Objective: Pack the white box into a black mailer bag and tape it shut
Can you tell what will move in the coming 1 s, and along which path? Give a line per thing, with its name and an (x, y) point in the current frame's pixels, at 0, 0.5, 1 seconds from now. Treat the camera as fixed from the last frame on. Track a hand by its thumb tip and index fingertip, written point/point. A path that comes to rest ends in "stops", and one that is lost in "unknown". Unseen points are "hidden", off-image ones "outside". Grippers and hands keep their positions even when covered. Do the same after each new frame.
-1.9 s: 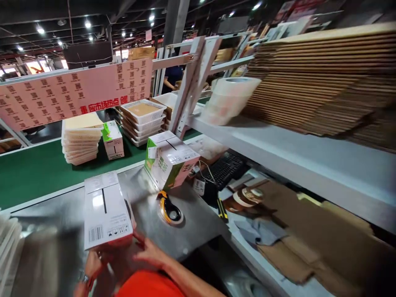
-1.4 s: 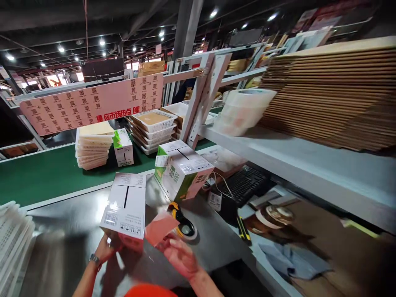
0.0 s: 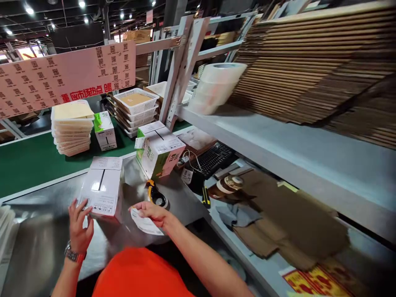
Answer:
white shipping label: (146, 223) (228, 161) (255, 159)
right hand: (138, 216)/(131, 213) (251, 159)/(249, 161) (269, 152)/(263, 166)

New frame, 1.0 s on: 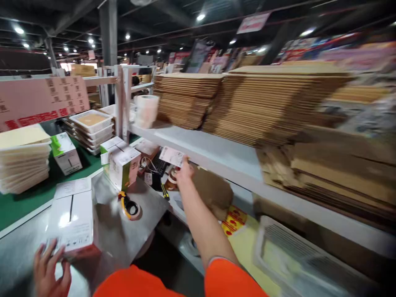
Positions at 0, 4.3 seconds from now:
white shipping label: (172, 156) (183, 186)
left hand: (59, 265)/(57, 255) outside
right hand: (176, 150)/(176, 160) outside

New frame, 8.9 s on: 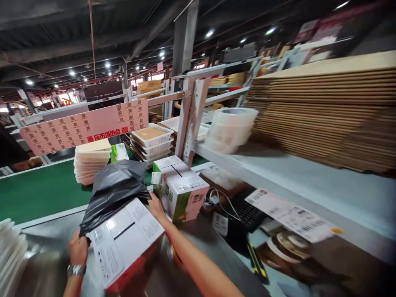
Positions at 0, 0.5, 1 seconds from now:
black mailer bag: (114, 191) (116, 198) (107, 207)
left hand: (84, 236)/(88, 231) (89, 236)/(93, 240) (85, 228)/(88, 232)
right hand: (147, 199)/(141, 196) (144, 208)/(142, 209) (149, 212)/(141, 192)

